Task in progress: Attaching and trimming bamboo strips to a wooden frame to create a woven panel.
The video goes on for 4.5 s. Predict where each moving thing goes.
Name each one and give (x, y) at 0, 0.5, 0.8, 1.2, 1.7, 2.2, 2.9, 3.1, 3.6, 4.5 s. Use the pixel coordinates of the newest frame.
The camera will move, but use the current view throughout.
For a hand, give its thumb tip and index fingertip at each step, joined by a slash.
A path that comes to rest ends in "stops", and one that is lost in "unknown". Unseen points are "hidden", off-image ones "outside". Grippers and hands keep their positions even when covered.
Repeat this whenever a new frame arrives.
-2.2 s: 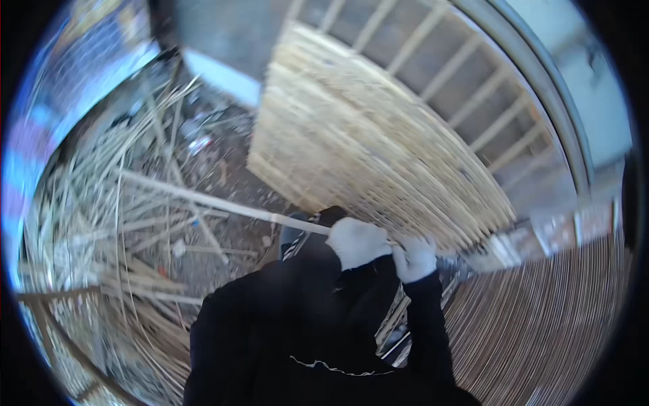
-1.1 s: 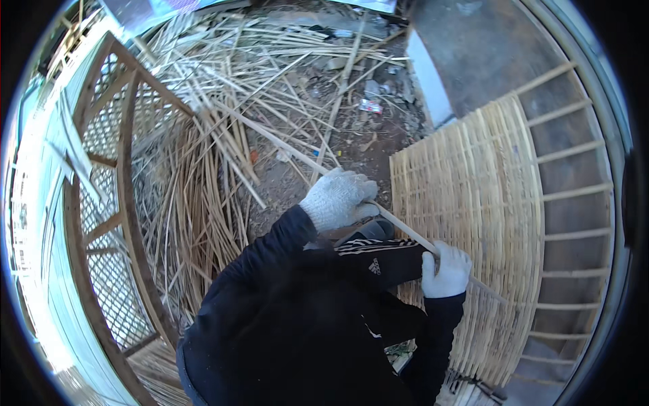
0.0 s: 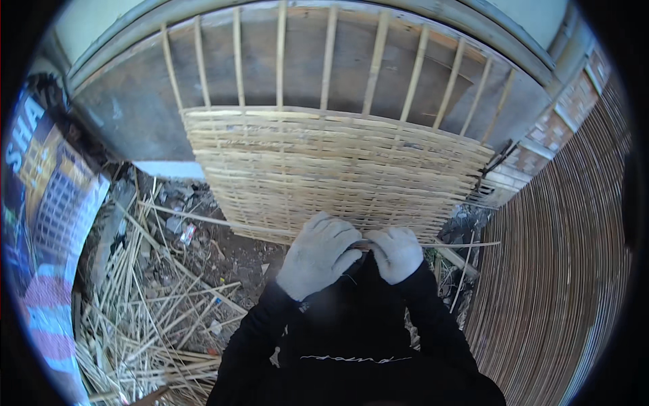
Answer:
pale flat bamboo strip: (324, 240) (412, 145) (426, 149) (394, 150) (391, 195) (380, 218) (408, 165) (417, 141) (402, 140) outside
woven bamboo panel: (340, 152) (340, 152) (340, 152) (340, 152) (340, 152) (340, 152) (340, 152) (340, 152) (332, 146) (320, 183)
left hand: (357, 255)/(359, 236) (276, 90)/(261, 84) (278, 110)/(266, 100) (374, 166)/(374, 145) (341, 163)/(337, 169) (65, 183)/(72, 172) (195, 157)/(186, 142) (216, 123)/(201, 111) (246, 102)/(239, 102) (218, 167)/(211, 161)
right hand: (377, 248)/(372, 235) (480, 244)/(483, 239) (476, 223)/(480, 220) (444, 203)/(450, 200) (439, 209)/(446, 206) (415, 220)/(420, 219) (474, 230)/(477, 223) (485, 230)/(489, 221) (492, 240)/(497, 229) (547, 146)/(552, 119)

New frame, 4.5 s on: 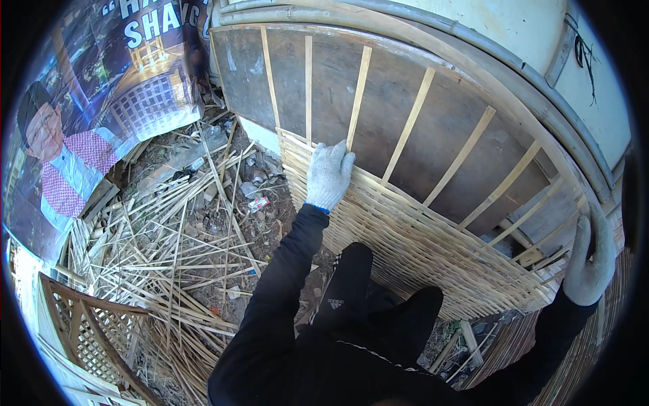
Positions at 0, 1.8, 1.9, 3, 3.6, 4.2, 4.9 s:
pale flat bamboo strip: (512, 91) (477, 66) (479, 67) (480, 48) (480, 61) (486, 66) (499, 69)
woven bamboo panel: (401, 221) (406, 210) (404, 211) (409, 197) (419, 191) (420, 198) (442, 208)
left hand: (351, 156)/(347, 148) (342, 136)/(339, 136) (340, 136)/(338, 136) (342, 117)/(337, 124) (345, 106)/(341, 112) (332, 112)/(329, 119) (343, 100)/(336, 107)
right hand: (586, 219)/(593, 201) (548, 93)/(542, 74) (545, 90)/(540, 72) (517, 60)/(511, 49) (568, 97)/(556, 80) (565, 96)/(555, 85) (614, 142)/(610, 137)

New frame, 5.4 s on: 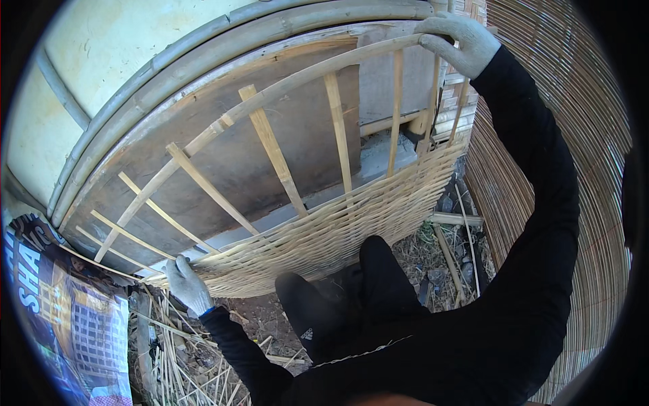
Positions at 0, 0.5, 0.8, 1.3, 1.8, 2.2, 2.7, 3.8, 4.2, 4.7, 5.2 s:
pale flat bamboo strip: (243, 109) (241, 101) (244, 104) (249, 111) (243, 102) (253, 105) (255, 117) (263, 125) (264, 124) (257, 126) (251, 130)
right hand: (425, 39)/(419, 27) (415, 24)/(408, 14) (405, 29)/(398, 21) (435, 43)/(427, 30) (406, 27)/(398, 18) (429, 42)/(422, 31) (420, 50)/(408, 41) (467, 46)/(467, 34) (462, 48)/(462, 45) (466, 50)/(467, 40) (469, 52)/(465, 41)

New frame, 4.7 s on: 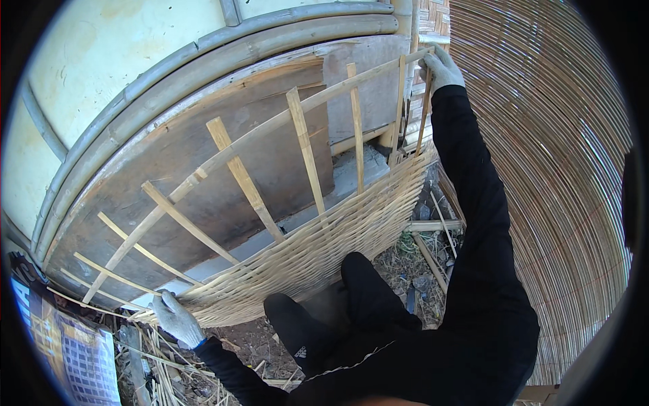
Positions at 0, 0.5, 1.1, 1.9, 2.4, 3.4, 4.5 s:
pale flat bamboo strip: (227, 154) (222, 158) (221, 156) (220, 164) (220, 167) (226, 161) (240, 161)
woven bamboo panel: (297, 250) (297, 250) (297, 248) (297, 249) (297, 249) (297, 250) (257, 267)
right hand: (427, 54)/(428, 44) (430, 55)/(425, 45) (445, 54)/(433, 49) (444, 55)/(431, 55) (433, 47)/(430, 55) (431, 62)/(426, 50) (442, 71)/(438, 66)

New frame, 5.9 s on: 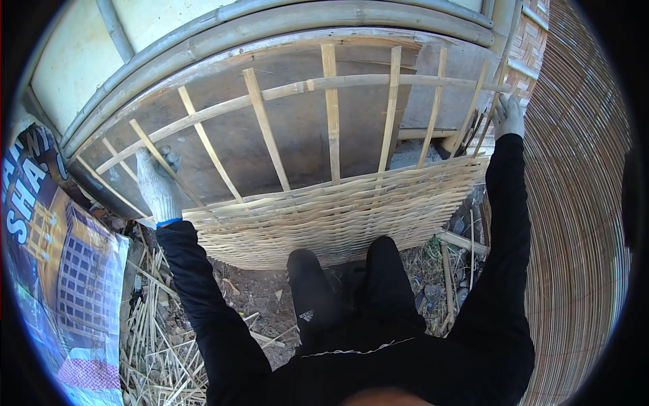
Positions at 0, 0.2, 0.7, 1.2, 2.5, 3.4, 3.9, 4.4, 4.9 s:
pale flat bamboo strip: (309, 85) (306, 88) (291, 88) stops
woven bamboo panel: (324, 201) (331, 202) (315, 181) stops
yellowish flat bamboo strip: hidden hidden hidden hidden hidden hidden hidden (153, 287) (189, 245)
left hand: (140, 153)/(152, 146) (182, 183)/(165, 177) (212, 189)/(185, 180) (271, 287)/(259, 276) unknown
right hand: (513, 100)/(509, 96) (487, 162)/(492, 158) (381, 289)/(388, 275) (378, 309)/(374, 303) (361, 304)/(360, 316) (368, 307)/(365, 319) (363, 311)/(361, 320) (281, 300)/(268, 264) (197, 285)/(204, 247)

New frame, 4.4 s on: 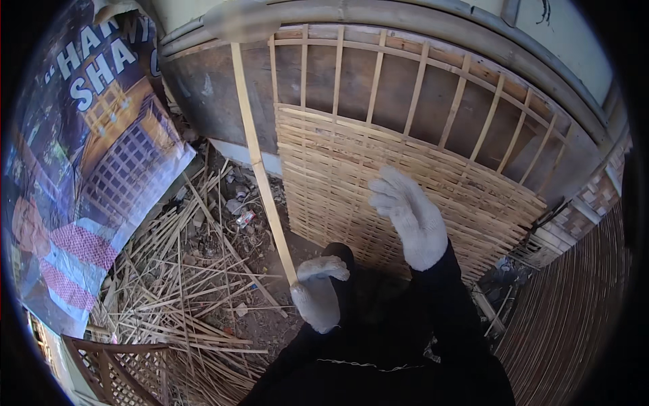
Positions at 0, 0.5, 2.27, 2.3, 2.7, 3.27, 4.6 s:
woven bamboo panel: (390, 178) (390, 178) (390, 178) (404, 175) (401, 175) (395, 181) (386, 179)
yellowish flat bamboo strip: (256, 157) (318, 134) (569, 129) (565, 119) (498, 92) (450, 37) outside
left hand: (287, 287)/(313, 259) (385, 279)/(393, 263) (426, 99)/(413, 91) (426, 100)/(416, 96) (416, 104)/(416, 107) (413, 106)/(415, 111) (193, 46)/(202, 45)
right hand: (390, 208)/(388, 175) (323, 161)/(339, 137) (531, 273)/(534, 261) (532, 273)/(533, 264) (566, 208)/(562, 213) (540, 75)/(543, 72) outside

